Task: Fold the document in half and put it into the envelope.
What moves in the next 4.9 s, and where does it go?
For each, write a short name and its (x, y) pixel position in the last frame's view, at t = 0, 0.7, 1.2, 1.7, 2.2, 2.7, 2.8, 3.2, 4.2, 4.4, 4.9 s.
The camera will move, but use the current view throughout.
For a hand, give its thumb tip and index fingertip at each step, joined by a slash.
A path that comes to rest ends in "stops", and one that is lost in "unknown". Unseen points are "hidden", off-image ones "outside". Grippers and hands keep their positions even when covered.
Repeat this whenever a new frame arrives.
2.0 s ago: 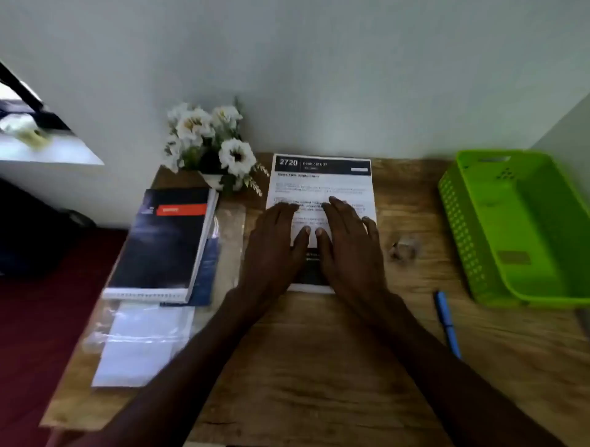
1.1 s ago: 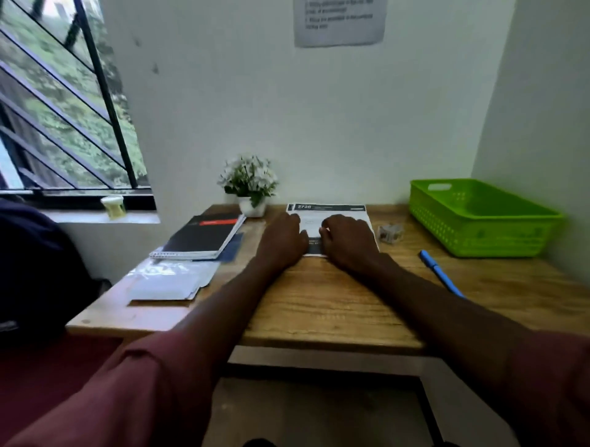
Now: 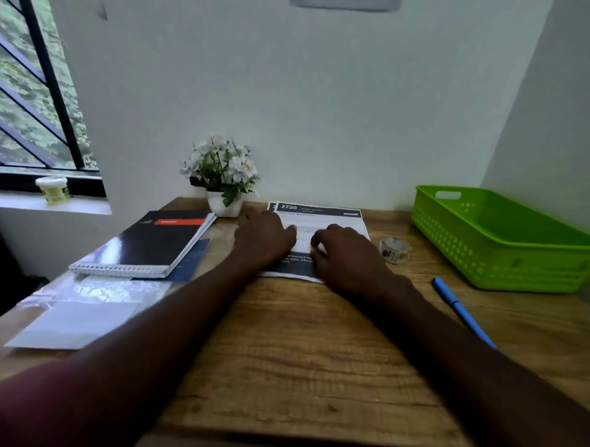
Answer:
printed paper document: (312, 235) (309, 237) (308, 238) (306, 240) (313, 237) (311, 230) (309, 232) (314, 220) (308, 226) (308, 233) (308, 235)
left hand: (295, 227)/(273, 226) (289, 229)/(268, 224) (296, 226)/(271, 227) (294, 230)/(266, 225) (296, 230)/(265, 223) (303, 211)/(283, 209) (297, 212)/(287, 208) (273, 190)/(285, 184) (269, 185)/(270, 175) (260, 188)/(267, 178) (276, 187)/(275, 185)
right hand: (313, 249)/(315, 248) (312, 248)/(315, 246) (312, 248)/(312, 243) (309, 249)/(309, 244) (309, 247)/(313, 243) (307, 248)/(311, 236) (312, 237)/(316, 226) (349, 171)/(375, 169) (355, 188)/(353, 181) (371, 194)/(355, 181) (363, 181)/(355, 172)

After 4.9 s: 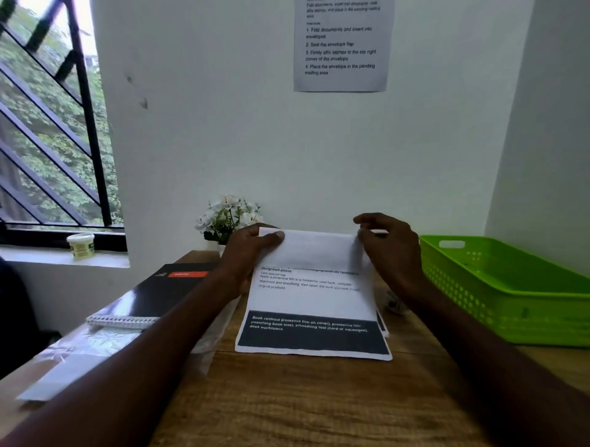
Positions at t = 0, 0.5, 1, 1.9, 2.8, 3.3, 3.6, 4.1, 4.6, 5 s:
printed paper document: (313, 284) (319, 295) (296, 272) (317, 274) (312, 273) (317, 263) (315, 268) (304, 264) (315, 269) (311, 266)
left hand: (282, 238)/(281, 236) (303, 236)/(303, 232) (261, 221)/(259, 220) (282, 225)/(284, 226) (264, 217)/(270, 225) (281, 245)/(283, 230) (273, 232)/(279, 227) (263, 224)/(267, 218) (304, 236)/(308, 228) (298, 228)/(299, 224)
right hand: (363, 231)/(355, 223) (324, 240)/(319, 241) (382, 224)/(377, 225) (349, 225)/(350, 228) (351, 216)/(348, 225) (350, 246)/(350, 232) (359, 244)/(353, 233) (384, 232)/(369, 212) (321, 238)/(318, 233) (331, 231)/(328, 234)

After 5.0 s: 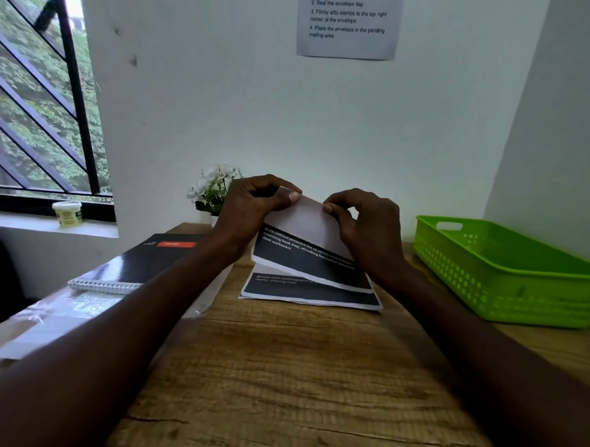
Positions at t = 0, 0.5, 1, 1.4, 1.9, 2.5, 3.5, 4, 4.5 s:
printed paper document: (307, 238) (295, 227) (308, 238) (295, 216) (303, 222) (307, 214) (306, 223) (306, 221) (301, 217)
left hand: (295, 198)/(296, 194) (266, 185)/(264, 181) (291, 181)/(299, 184) (241, 162)/(253, 166) (253, 175)/(260, 173) (261, 200)/(261, 189) (279, 198)/(286, 187) (288, 193)/(289, 189) (280, 190)/(280, 186)
right hand: (329, 203)/(326, 206) (379, 203)/(371, 200) (329, 203)/(326, 203) (369, 192)/(365, 196) (341, 209)/(341, 203) (360, 222)/(352, 205) (322, 209)/(321, 204) (329, 206)/(324, 209) (321, 204)/(323, 199)

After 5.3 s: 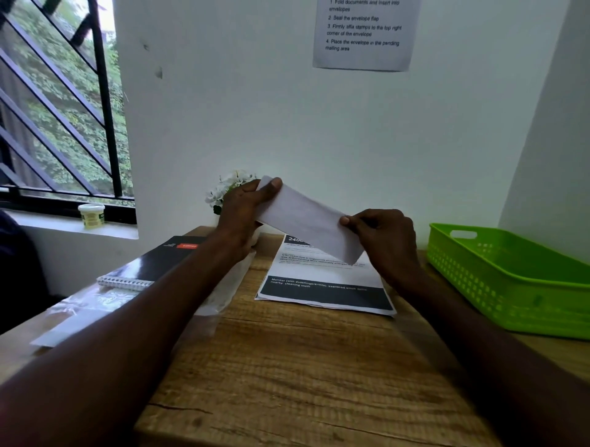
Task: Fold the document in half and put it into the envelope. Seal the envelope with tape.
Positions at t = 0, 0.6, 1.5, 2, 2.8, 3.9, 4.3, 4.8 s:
printed paper document: (309, 221) (321, 223) (335, 436) (310, 425) outside (351, 270) (307, 277) (288, 295)
left hand: (279, 184)/(278, 187) (279, 200)/(280, 209) (307, 318)/(305, 296) (303, 352)/(288, 311) (293, 357)/(271, 323) (320, 248)/(308, 258) (236, 254)/(235, 257) (191, 242)/(180, 258)
right hand: (345, 214)/(346, 221) (384, 200)/(377, 213) (375, 311)/(371, 303) (331, 352)/(326, 319) (348, 352)/(343, 322) (345, 248)/(376, 208) (318, 253)/(314, 249) (295, 254)/(296, 256)

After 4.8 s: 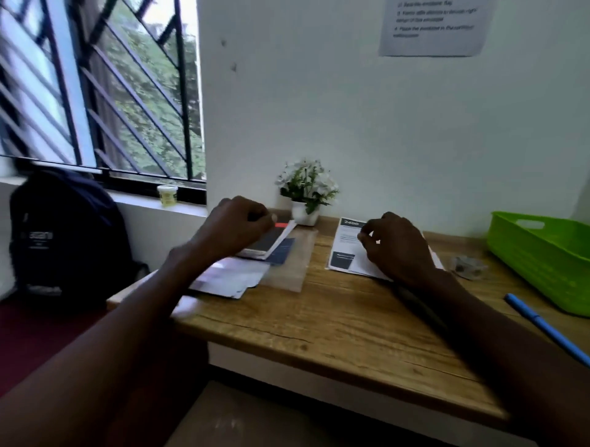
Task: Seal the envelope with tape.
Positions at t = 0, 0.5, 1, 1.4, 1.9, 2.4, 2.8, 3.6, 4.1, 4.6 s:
printed paper document: (366, 258) (366, 258) (366, 258) (366, 258) (366, 258) (366, 258) (366, 258) (389, 253) (397, 253) (400, 252)
long white envelope: (229, 275) (229, 275) (191, 274) (208, 256) (240, 260) (365, 220) (381, 275) (340, 281) (342, 293) (338, 290)
left hand: (274, 216)/(263, 230) (227, 227)/(219, 247) (202, 200)/(205, 236) (214, 214)/(194, 247) (223, 219)/(213, 248) (252, 205)/(249, 235) (375, 185)/(380, 219) (347, 220)/(343, 221) (349, 228)/(347, 233) (349, 224)/(346, 230)
right hand: (360, 233)/(359, 235) (222, 271)/(227, 272) (195, 266)/(198, 271) (228, 231)/(221, 229) (278, 235)/(261, 215) (445, 134)/(451, 100) (393, 180)/(388, 183) (370, 248)/(393, 255) (387, 248)/(400, 243) (376, 250)/(394, 248)

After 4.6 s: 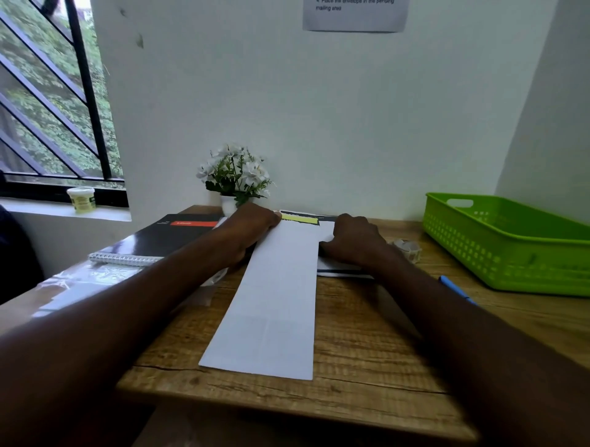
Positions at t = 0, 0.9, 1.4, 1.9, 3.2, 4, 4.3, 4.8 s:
printed paper document: (330, 243) (368, 171) (349, 184) (346, 172) (337, 186) (325, 202) (326, 202) (321, 209)
long white envelope: (273, 291) (271, 297) (272, 301) (271, 303) (260, 297) stops
left hand: (280, 216)/(278, 223) (295, 215)/(286, 231) (308, 237)/(308, 236) (312, 236)/(310, 235) (311, 231)/(308, 232) stops
right hand: (309, 243)/(331, 239) (359, 176)/(363, 162) (343, 195)/(344, 177) (347, 195)/(342, 177) (330, 196)/(332, 198) (328, 202)/(334, 206) (330, 197)/(336, 201) (329, 203)/(336, 207)

